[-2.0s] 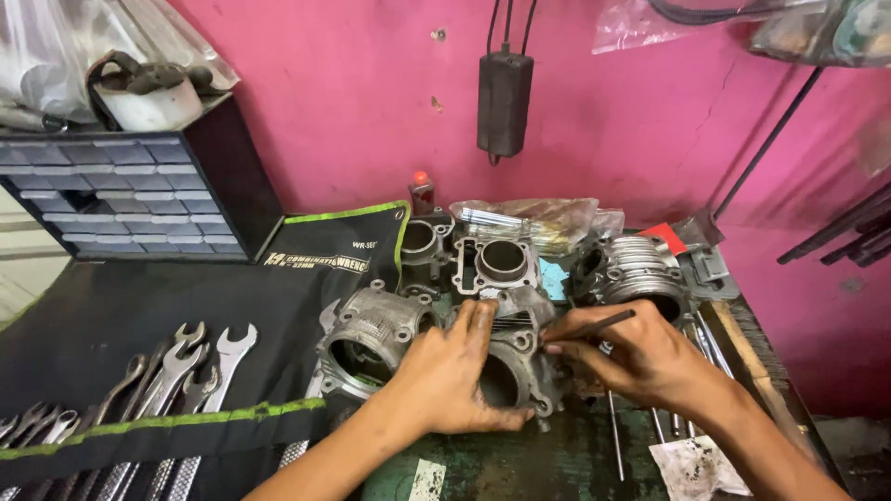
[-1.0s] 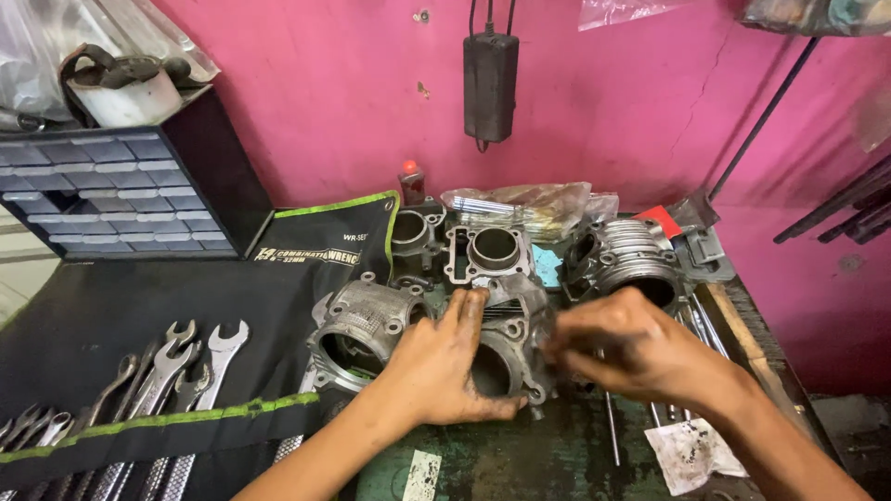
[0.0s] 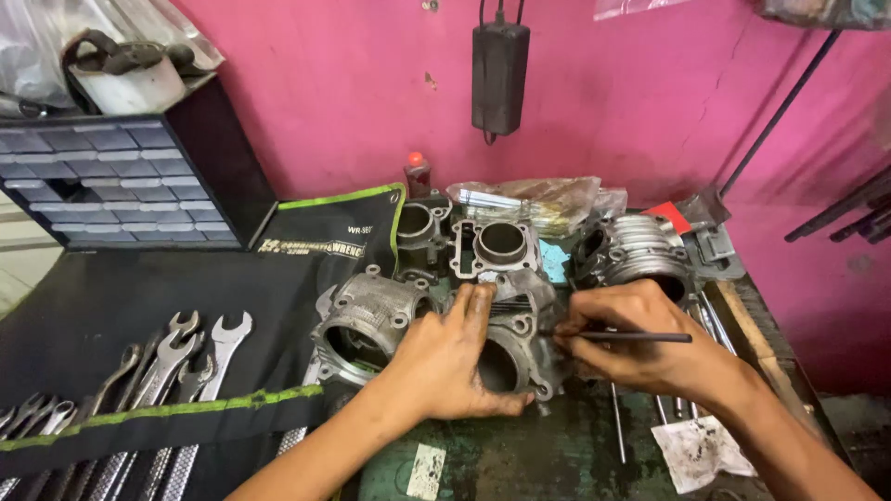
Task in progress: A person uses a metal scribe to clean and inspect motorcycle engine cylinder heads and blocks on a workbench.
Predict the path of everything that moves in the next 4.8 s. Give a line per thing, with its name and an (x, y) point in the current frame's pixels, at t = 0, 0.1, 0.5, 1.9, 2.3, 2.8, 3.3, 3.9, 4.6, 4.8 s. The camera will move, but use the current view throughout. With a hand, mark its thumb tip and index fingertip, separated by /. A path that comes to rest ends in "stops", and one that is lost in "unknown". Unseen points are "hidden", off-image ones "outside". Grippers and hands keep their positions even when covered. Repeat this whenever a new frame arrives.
thin metal scribe: (622, 337) (618, 342) (617, 339) (618, 352) (615, 347) (614, 356) (615, 351) (617, 345) (625, 345) (630, 358)
right hand: (563, 339)/(575, 339) (566, 350)/(577, 354) (564, 342)/(574, 341) (574, 354)/(593, 356) (570, 347)/(575, 352) (573, 355)/(590, 365) (571, 352)/(596, 360) (573, 343)/(576, 349) (565, 346)/(565, 343) (575, 354)/(590, 363)

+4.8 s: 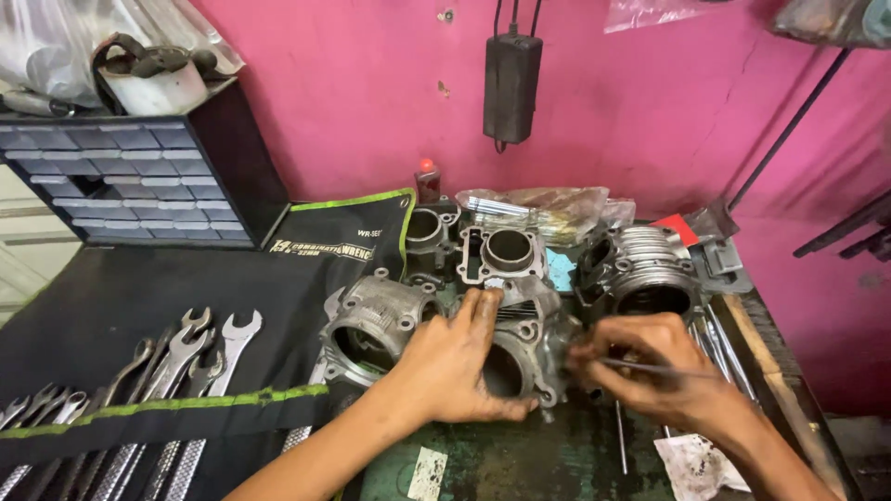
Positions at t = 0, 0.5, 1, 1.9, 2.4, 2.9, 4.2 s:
thin metal scribe: (635, 366) (643, 370) (649, 386) (669, 380) (670, 382) (706, 375) (659, 373)
grey engine cylinder block: (515, 345) (513, 345) (516, 347) (519, 348) (518, 351) (543, 364) (543, 359)
left hand: (536, 417)/(497, 283) (538, 415)/(497, 283) (538, 416)/(497, 285) (538, 414)/(498, 283) (529, 425)/(500, 286) (568, 402)/(497, 321) (547, 479)/(574, 317)
right hand: (581, 360)/(595, 369) (565, 355)/(568, 347) (572, 367)/(570, 357) (605, 391)/(613, 381) (609, 394)/(618, 385) (635, 365)/(635, 357) (621, 360)/(605, 331)

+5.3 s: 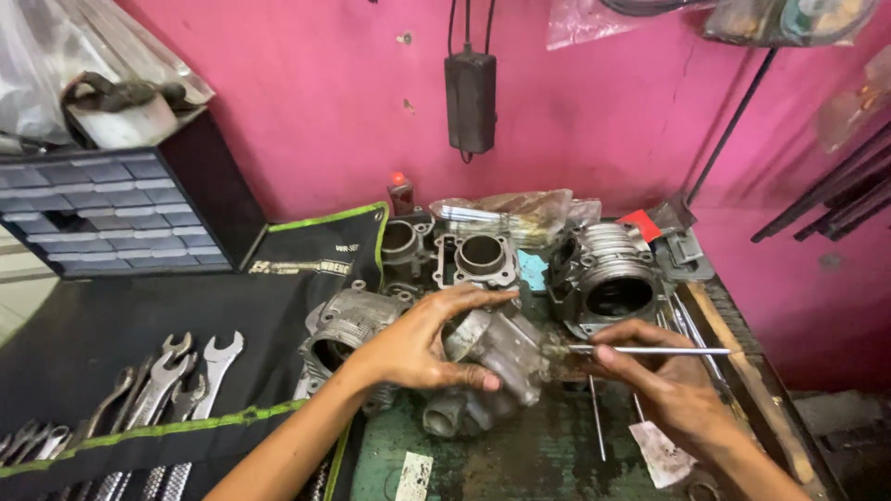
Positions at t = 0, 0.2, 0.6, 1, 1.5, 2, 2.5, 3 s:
thin metal scribe: (647, 351) (631, 358) (622, 357) (645, 346) (653, 358) stops
grey engine cylinder block: (486, 365) (484, 364) (489, 341) (491, 339) stops
left hand: (495, 390)/(518, 296) (493, 393)/(518, 294) (521, 412)/(487, 288) (500, 398)/(495, 297) (503, 399)/(486, 286) (502, 402)/(494, 289) (503, 401)/(495, 296) (503, 401)/(495, 299)
right hand: (596, 353)/(594, 346) (583, 352)/(573, 344) (573, 345)/(565, 332) (596, 342)/(597, 335) (588, 363)/(591, 358) (584, 364)/(596, 369) (588, 365)/(594, 356) (589, 361)/(594, 356)

